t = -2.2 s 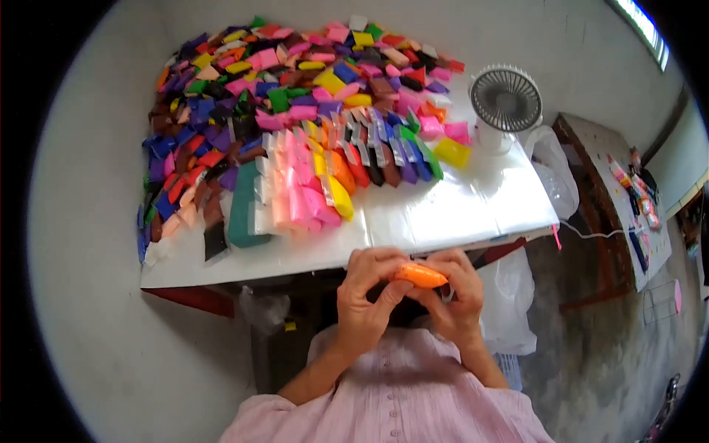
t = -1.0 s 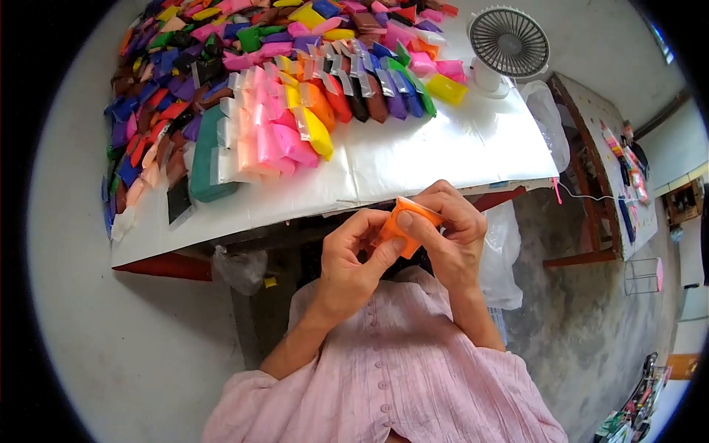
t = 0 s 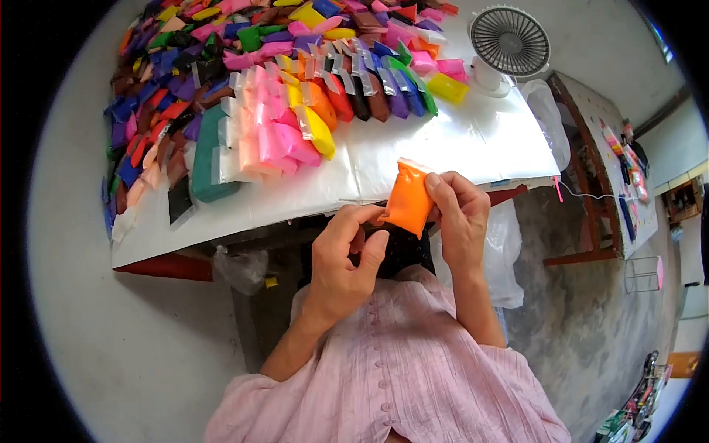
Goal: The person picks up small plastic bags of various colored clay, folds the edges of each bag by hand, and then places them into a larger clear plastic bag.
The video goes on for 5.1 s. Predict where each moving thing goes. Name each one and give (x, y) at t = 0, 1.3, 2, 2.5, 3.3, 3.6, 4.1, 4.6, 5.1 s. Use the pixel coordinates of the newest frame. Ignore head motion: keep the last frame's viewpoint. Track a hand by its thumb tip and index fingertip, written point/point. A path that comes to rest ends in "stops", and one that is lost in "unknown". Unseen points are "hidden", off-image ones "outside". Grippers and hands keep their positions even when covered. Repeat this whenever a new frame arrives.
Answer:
orange clay bag: (410, 199) (412, 210) (423, 220) (424, 224) (416, 233) (427, 217) (424, 214) stops
left hand: (387, 235)/(380, 213) (412, 227)/(405, 217) (426, 236)/(422, 214) (421, 242)/(421, 213) (391, 234)/(404, 219) (376, 234)/(394, 213) (390, 231)/(393, 229) stops
right hand: (432, 174)/(423, 196) (419, 222)/(413, 208) (426, 233)/(416, 215) (436, 236)/(425, 205) (423, 250)/(423, 204) (444, 220)/(438, 182) (437, 203)/(420, 187) (436, 190)/(417, 193) (435, 189)/(421, 209)

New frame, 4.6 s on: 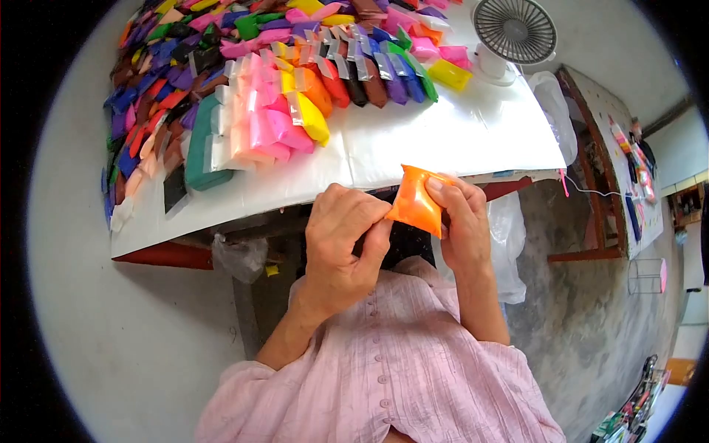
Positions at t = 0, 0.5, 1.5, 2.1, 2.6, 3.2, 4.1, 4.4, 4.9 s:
orange clay bag: (419, 202) (414, 198) (405, 189) (391, 167) (335, 112) (328, 107) stops
left hand: (385, 222)/(385, 212) (385, 217)/(383, 214) (385, 224)/(378, 224) (355, 199)/(354, 183) (309, 192)/(311, 169) (302, 195)/(307, 177) (340, 200)/(347, 176) (369, 173)/(375, 149) (372, 171)/(376, 149)
right hand: (431, 178)/(412, 182) (431, 177)/(417, 198) (427, 213)/(437, 225) (401, 184)/(394, 182) (343, 134)/(354, 128) (339, 133)/(342, 118) (387, 144)/(397, 144) (390, 149)/(399, 146) (421, 19)/(426, 14)

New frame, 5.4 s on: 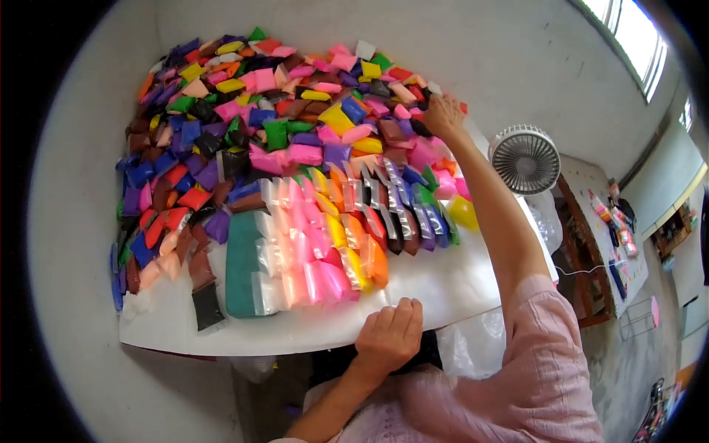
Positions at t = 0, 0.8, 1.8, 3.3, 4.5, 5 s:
red clay bag: (424, 119) (435, 101) (436, 329) (428, 337) (451, 334) (436, 330)
left hand: (411, 316)/(413, 300) (411, 318)/(412, 300) (445, 342)/(443, 329) (433, 343)/(428, 336) (440, 356)/(436, 343) (421, 347)/(418, 344)
right hand: (428, 108)/(433, 101) (449, 110)/(453, 95) (448, 338)/(451, 331) (438, 343)/(439, 330) (457, 326)/(445, 324) (457, 332)/(463, 322)

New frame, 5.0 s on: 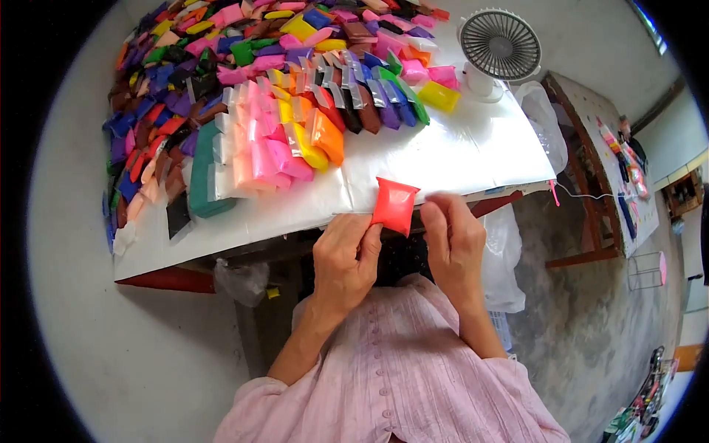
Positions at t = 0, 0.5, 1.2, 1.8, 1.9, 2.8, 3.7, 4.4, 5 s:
red clay bag: (394, 206) (398, 206) (403, 181) (345, 132) (345, 129) (349, 136) stops
black clay bag: (182, 71) (182, 71) (182, 71) (182, 71) (182, 71) (182, 71) (179, 76) (289, 124) (402, 201)
left hand: (377, 227)/(373, 223) (382, 233)/(379, 235) (363, 209)/(356, 187) (343, 209)/(340, 191) (345, 210)/(341, 190) (259, 194)/(256, 176) (185, 74)/(172, 88) (295, 143)/(285, 113) (401, 220)/(391, 216)
right hand: (420, 209)/(431, 201) (412, 230)/(425, 240) (397, 202)/(408, 184) (359, 159)/(362, 130) (360, 156)/(363, 127) (388, 162)/(396, 157) (390, 158)/(395, 157) (411, 153)/(411, 151) (408, 204)/(416, 210)

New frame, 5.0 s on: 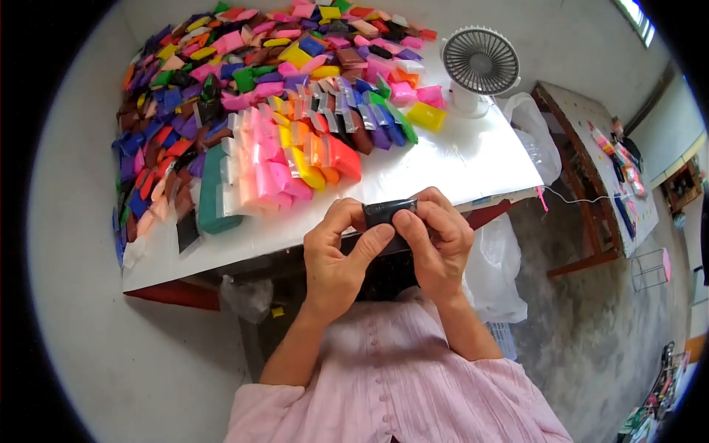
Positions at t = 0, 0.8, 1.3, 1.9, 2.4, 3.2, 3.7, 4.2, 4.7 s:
black clay bag: (389, 213) (387, 220) (393, 233) (391, 240) (395, 235) (395, 239) (395, 221) (403, 226) (393, 223)
left hand: (388, 229)/(380, 226) (386, 233)/(379, 233) (387, 247)/(382, 253) (382, 250)/(381, 246) (386, 249)/(385, 249) (386, 249)/(383, 226) (377, 240)/(386, 223) (385, 242)/(384, 227) (379, 229)/(380, 225)
right hand: (393, 214)/(402, 219) (394, 236)/(394, 226) (394, 235)/(400, 248) (383, 252)/(389, 238) (399, 242)/(383, 234) (390, 248)/(389, 216) (400, 252)/(389, 239) (393, 237)/(402, 225) (385, 238)/(395, 239)

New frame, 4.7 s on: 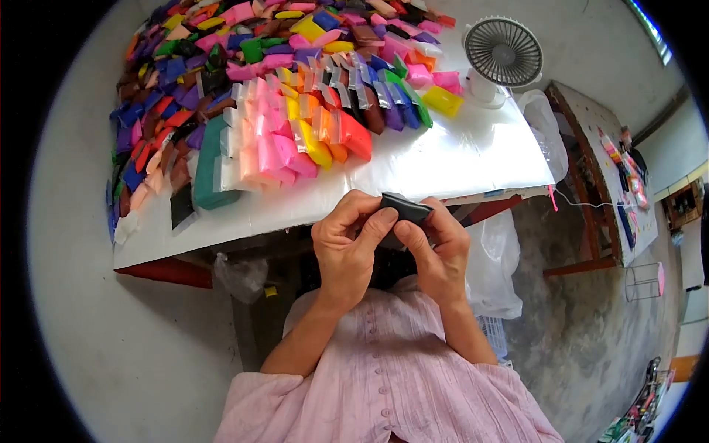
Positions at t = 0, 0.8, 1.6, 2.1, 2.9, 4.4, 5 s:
black clay bag: (404, 209) (389, 204) (383, 203) (412, 183) (372, 131) stops
left hand: (390, 214)/(391, 210) (373, 229)/(367, 218) (367, 228)/(363, 229) (369, 210)/(364, 190) (344, 213)/(344, 191) (193, 107)/(198, 99) (196, 71)/(184, 82)
right hand: (396, 224)/(405, 226) (396, 196)/(402, 212) (399, 226)/(411, 233) (413, 198)/(412, 198) (383, 158)/(387, 129) (400, 160)/(400, 153) (398, 157)/(399, 152)

